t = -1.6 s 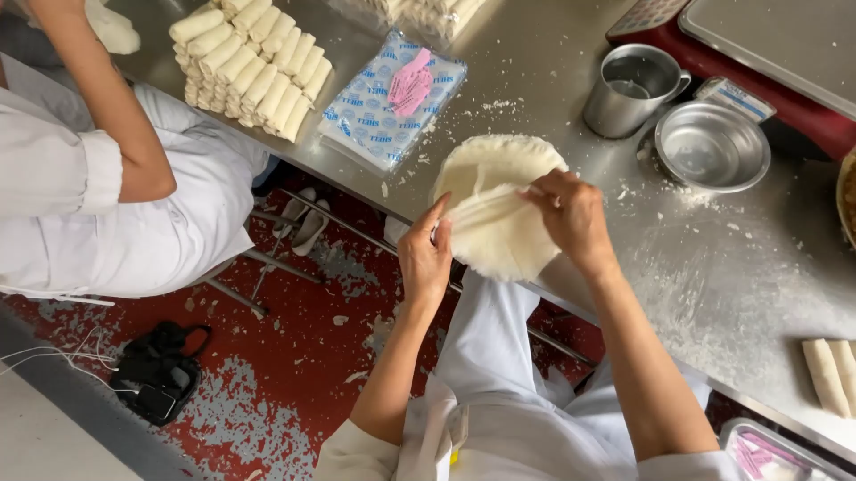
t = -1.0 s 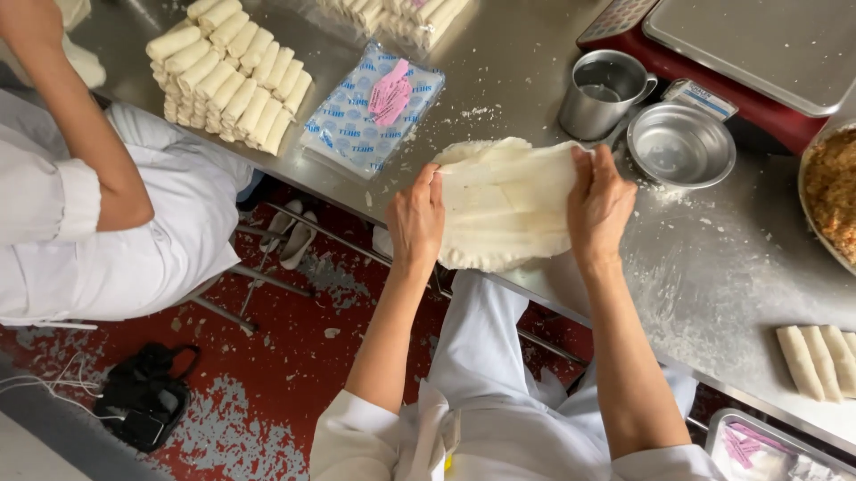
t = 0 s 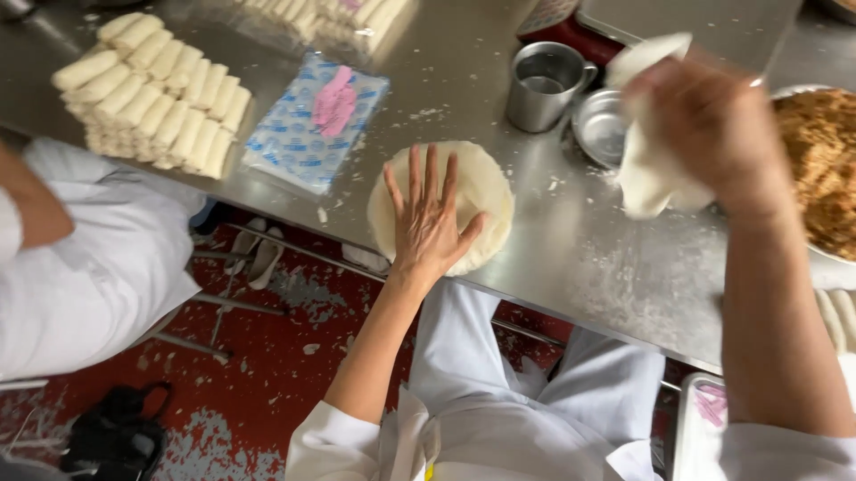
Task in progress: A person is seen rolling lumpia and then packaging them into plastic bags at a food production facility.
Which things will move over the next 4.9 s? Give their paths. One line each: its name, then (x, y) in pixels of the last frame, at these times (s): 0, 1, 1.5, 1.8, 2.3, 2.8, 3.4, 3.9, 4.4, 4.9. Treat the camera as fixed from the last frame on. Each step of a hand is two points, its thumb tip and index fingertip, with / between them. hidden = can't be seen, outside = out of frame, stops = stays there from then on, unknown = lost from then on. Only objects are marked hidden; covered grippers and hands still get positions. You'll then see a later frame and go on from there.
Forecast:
lumpia wrapper / rolled lumpia: (653, 140) (620, 268) (610, 259) (608, 269) (603, 257) (620, 265) (614, 269) (616, 271) (618, 266) (616, 263)
left hand: (487, 214)/(454, 154) (631, 298)/(625, 234) (622, 315)/(638, 269) (579, 336)/(605, 284) (573, 333)/(624, 288) (594, 322)/(656, 301) (558, 317)/(605, 271) (560, 318)/(608, 272) (585, 318)/(629, 272) (585, 320)/(626, 272)
right hand: (651, 98)/(636, 95) (650, 215)/(641, 192) (603, 170)/(614, 147) (579, 231)/(585, 186) (608, 253)/(638, 205) (845, 216)/outside outside outside outside outside

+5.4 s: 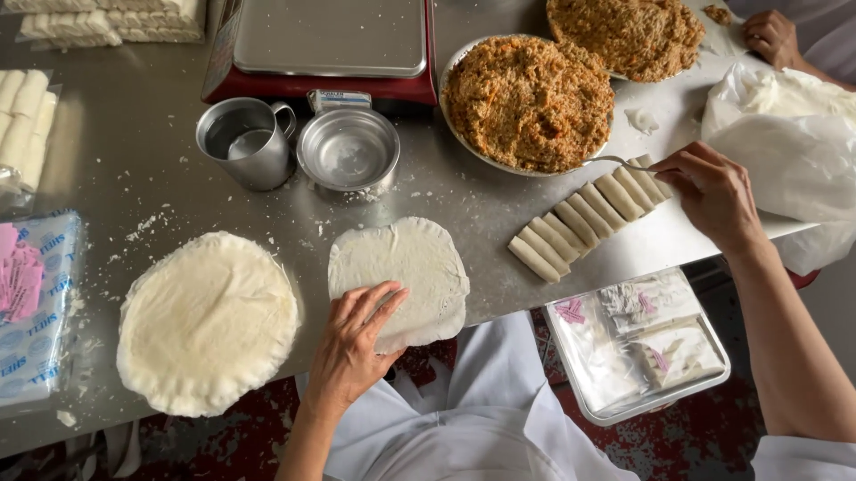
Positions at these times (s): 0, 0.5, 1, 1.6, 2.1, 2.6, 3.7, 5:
lumpia wrapper / rolled lumpia: (399, 282) (402, 279) (398, 281) (392, 284) (392, 288) (394, 290) (385, 296) (387, 280)
metal fork: (615, 160) (583, 100) (621, 83) (598, 116) (577, 93) (578, 122) (445, 307) (555, 205)
left hand: (406, 343)/(404, 288) (409, 343)/(409, 286) (410, 338)/(404, 289) (406, 341)/(400, 295) (404, 343)/(399, 299) (407, 345)/(375, 293) (408, 346)/(366, 295) (388, 321)/(374, 289)
right hand: (660, 170)/(655, 172) (616, 91)/(608, 102) (662, 85)/(651, 90) (611, 125)/(605, 118) (591, 104)/(593, 96) (586, 136)/(588, 123) (477, 309)/(458, 296) (397, 326)/(376, 301)

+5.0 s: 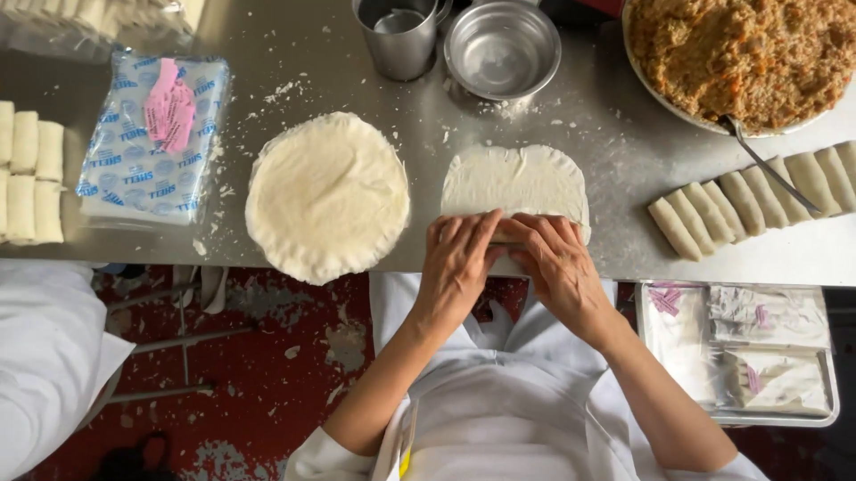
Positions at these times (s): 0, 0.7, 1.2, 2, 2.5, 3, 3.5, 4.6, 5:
lumpia wrapper / rolled lumpia: (515, 203) (506, 193) (522, 190) (530, 190) (511, 183) (506, 187) (502, 189) (508, 182) (510, 178)
left hand: (498, 247)/(499, 209) (469, 229)/(462, 218) (473, 219)/(474, 217) (491, 236)/(520, 209) (497, 236)/(520, 205) (506, 243)/(515, 203) (509, 243)/(515, 209) (497, 191)/(495, 195) (489, 207)/(502, 195)
right hand: (513, 254)/(500, 221) (523, 217)/(511, 213) (490, 227)/(480, 180) (569, 225)/(552, 212) (528, 226)/(511, 218) (467, 99)/(484, 84) (517, 206)/(501, 155) (521, 196)/(525, 184) (532, 195)/(523, 176)

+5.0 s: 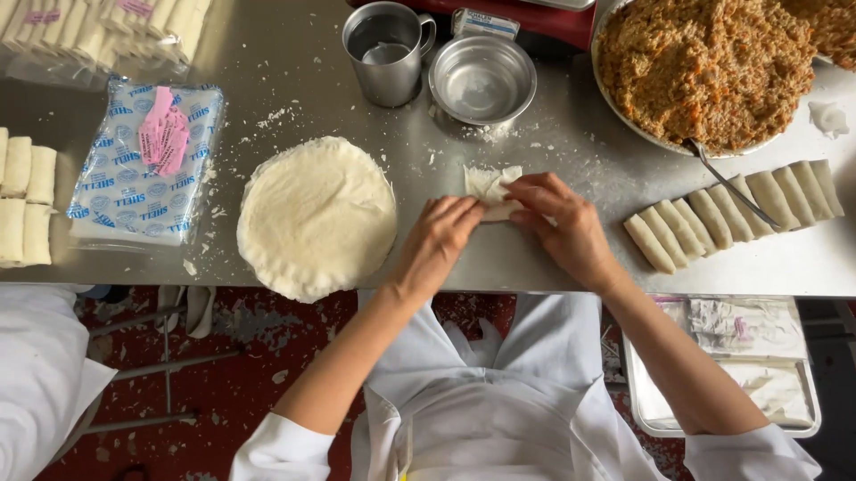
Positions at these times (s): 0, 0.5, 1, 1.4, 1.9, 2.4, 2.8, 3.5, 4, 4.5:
lumpia wrapper / rolled lumpia: (494, 196) (497, 195) (498, 189) (505, 186) (497, 178) (513, 273) (554, 258) (635, 252) (627, 251) (627, 251)
left hand: (475, 223)/(487, 212) (473, 193)/(484, 195) (478, 201)/(485, 188) (490, 191)/(503, 174) (498, 196)/(498, 171) (505, 282)/(507, 259) (565, 294)/(529, 217) (612, 260)/(629, 208) (613, 263)/(623, 219) (609, 262)/(615, 227)
right hand: (515, 212)/(505, 194) (516, 196)/(517, 186) (517, 199)/(509, 179) (516, 179)/(504, 174) (506, 188)/(507, 169) (548, 305)/(547, 252) (590, 248)/(577, 223) (657, 260)/(664, 251) (758, 358)/(769, 346) (693, 433)/(699, 435)

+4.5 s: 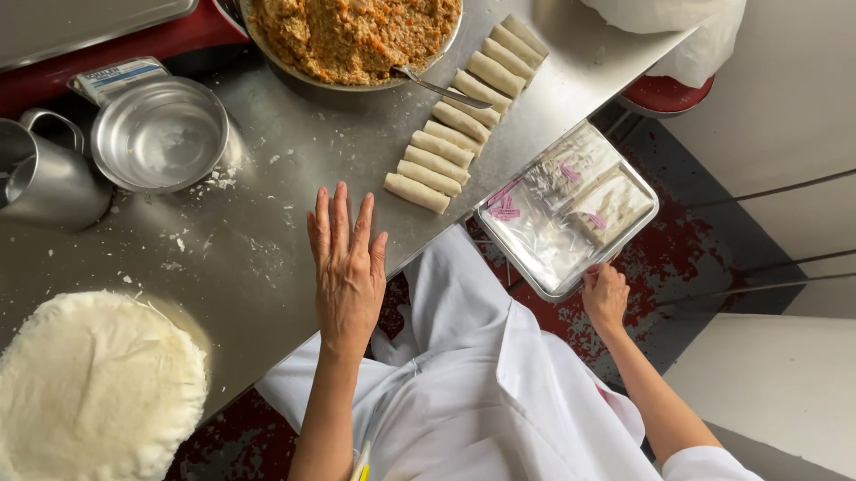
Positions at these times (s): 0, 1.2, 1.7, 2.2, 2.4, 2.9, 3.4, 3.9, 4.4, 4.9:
clear plastic bag: (551, 254) (547, 251) (540, 263) (478, 303) (479, 304) (285, 323) (241, 354) (256, 308) (308, 262) (314, 296)
left hand: (387, 231)/(370, 196) (379, 246)/(365, 215) (534, 357)/(515, 264) (431, 338)/(434, 333) (392, 327)/(418, 308) (197, 392)/(215, 392) (276, 419)/(248, 442) (338, 311)/(348, 296) (372, 331)/(389, 290) (433, 332)/(441, 314)
right hand: (586, 277)/(591, 275) (570, 273)/(571, 271) (522, 282)/(515, 277) (506, 258)/(495, 277) (496, 247)/(514, 279) (343, 172)/(330, 193) (331, 392)/(301, 366) (367, 306)/(359, 246) (372, 338)/(342, 312) (310, 254)/(287, 200)

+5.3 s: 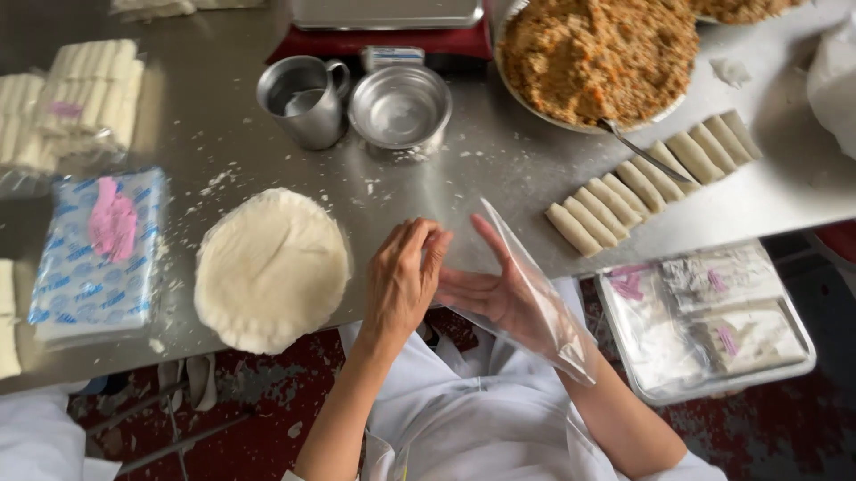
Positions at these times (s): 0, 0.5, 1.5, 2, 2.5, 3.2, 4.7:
lumpia wrapper / rolled lumpia: (572, 230) (572, 230) (575, 237) (528, 270) (513, 253) (507, 306) (515, 283)
clear plastic bag: (522, 291) (468, 243) (453, 236) stops
rolled lumpia: (590, 222) (590, 222) (596, 238) (551, 264) (529, 248) (519, 297) (533, 278)
rolled lumpia: hidden (603, 215) (603, 215) (603, 215) (603, 215) (603, 215) (549, 270)
left hand: (454, 237)/(442, 238) (472, 256)/(456, 205) (595, 245)/(596, 205) (544, 265)/(534, 247) (537, 239)/(533, 243) (517, 284)/(512, 258) (543, 264)/(551, 225)
right hand: (515, 260)/(477, 217) (516, 262)/(504, 219) (592, 251)/(613, 226) (551, 271)/(563, 241) (524, 262)/(535, 225) (547, 322)/(538, 307) (548, 267)/(549, 243)

